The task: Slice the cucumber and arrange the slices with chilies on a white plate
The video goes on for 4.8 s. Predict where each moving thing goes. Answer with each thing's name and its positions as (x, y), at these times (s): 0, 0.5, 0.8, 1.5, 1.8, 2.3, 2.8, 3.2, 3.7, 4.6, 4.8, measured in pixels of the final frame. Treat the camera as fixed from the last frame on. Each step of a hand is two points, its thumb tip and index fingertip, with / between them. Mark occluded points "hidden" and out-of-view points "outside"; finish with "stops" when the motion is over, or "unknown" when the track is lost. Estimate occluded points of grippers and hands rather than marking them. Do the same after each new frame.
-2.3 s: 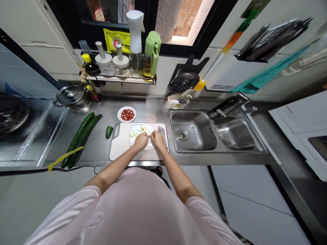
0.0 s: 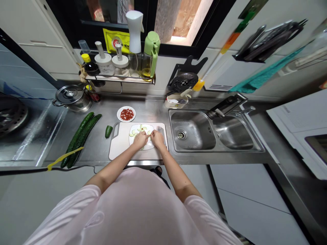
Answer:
red chili slice: hidden hidden hidden hidden hidden hidden hidden (127, 115) (136, 121) (140, 127) (141, 129)
left hand: (148, 138)/(150, 137) (148, 138)/(149, 137) (147, 137)/(148, 136) (130, 126)/(131, 124) (124, 120)/(125, 119) (126, 119)/(126, 119) (126, 118)/(125, 118) (128, 115)/(128, 115) (136, 122)/(137, 121) (139, 127)/(140, 127) (137, 129)/(138, 127)
right hand: (152, 135)/(152, 134) (153, 134)/(152, 134) (154, 134)/(154, 133) (152, 142)/(152, 143) (152, 143)/(152, 143) (153, 142)/(152, 143) (153, 142)/(153, 143) (152, 141)/(152, 142) (146, 129)/(145, 129) (143, 128)/(142, 129) (144, 130)/(143, 131)

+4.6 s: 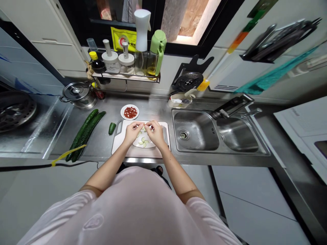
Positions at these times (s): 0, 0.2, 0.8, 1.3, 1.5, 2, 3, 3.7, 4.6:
red chili slice: (144, 124) (145, 127) (145, 141) stops
left hand: (143, 125)/(144, 124) (141, 126)/(142, 124) (140, 139)/(140, 139) (142, 141)/(141, 141) (142, 142)/(142, 141) (142, 141)/(142, 141) (142, 141)/(142, 141) (141, 138)/(141, 138) (125, 117)/(125, 117)
right hand: (147, 126)/(146, 127) (148, 128)/(147, 129) (147, 141)/(147, 142) (145, 142)/(146, 144) (146, 142)/(146, 144) (146, 142)/(147, 143) (146, 141)/(147, 142) (147, 140)/(147, 140) (151, 139)/(151, 141)

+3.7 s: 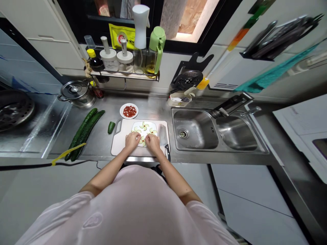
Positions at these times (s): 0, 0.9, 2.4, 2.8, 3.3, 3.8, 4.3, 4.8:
red chili slice: hidden hidden (132, 113) (135, 114) (141, 118) (141, 120) (140, 120) (139, 127)
left hand: (140, 137)/(140, 137) (124, 116)/(124, 115) (133, 112)/(133, 112) (135, 114)/(136, 114) (140, 119)/(140, 119) (140, 121)/(140, 121) (135, 121)/(135, 119) (131, 125)/(130, 124)
right hand: (147, 138)/(147, 139) (150, 138)/(150, 140) (149, 135)/(148, 136) (147, 130)/(147, 131) (144, 119)/(143, 120) (143, 122)/(142, 123) (142, 122)/(141, 123) (141, 127)/(140, 128)

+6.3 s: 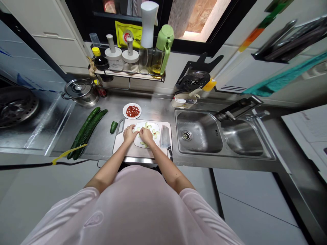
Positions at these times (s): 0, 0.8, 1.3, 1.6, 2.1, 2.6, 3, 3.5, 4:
left hand: (137, 131)/(135, 126) (137, 131)/(135, 127) (138, 131)/(135, 127) (138, 131)/(136, 127) (138, 131)/(135, 127) (136, 131)/(134, 127) (133, 137)/(131, 132) (136, 140)/(134, 137) (136, 142)/(135, 138)
right hand: (141, 131)/(141, 132) (142, 131)/(142, 132) (141, 132)/(142, 132) (141, 132)/(142, 132) (142, 131)/(142, 132) (143, 131)/(143, 131) (163, 137)/(162, 138) (159, 144)/(160, 141) (158, 144)/(159, 140)

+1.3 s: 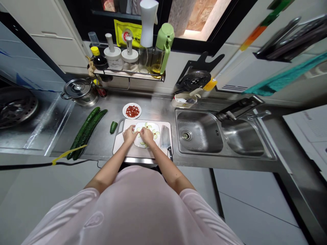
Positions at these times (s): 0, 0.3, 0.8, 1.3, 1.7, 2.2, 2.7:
left hand: (138, 132)/(135, 127) (138, 131)/(136, 127) (138, 131)/(135, 127) (136, 131)/(134, 127) (133, 137)/(131, 132) (136, 141)/(134, 137) (136, 142)/(135, 138)
right hand: (141, 132)/(142, 132) (141, 132)/(142, 132) (142, 131)/(142, 132) (143, 131)/(143, 131) (163, 137)/(162, 138) (159, 144)/(160, 141) (158, 144)/(159, 140)

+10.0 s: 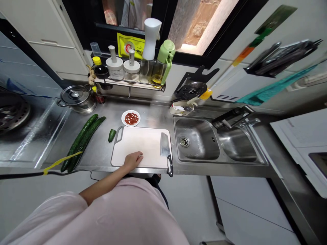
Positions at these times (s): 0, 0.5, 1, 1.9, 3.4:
empty white plate: hidden hidden (244, 209) (170, 139) (154, 121)
left hand: (142, 157)/(143, 155) (142, 157)/(142, 154) (142, 157)/(142, 154) (155, 139)/(156, 140) (145, 126)/(145, 125)

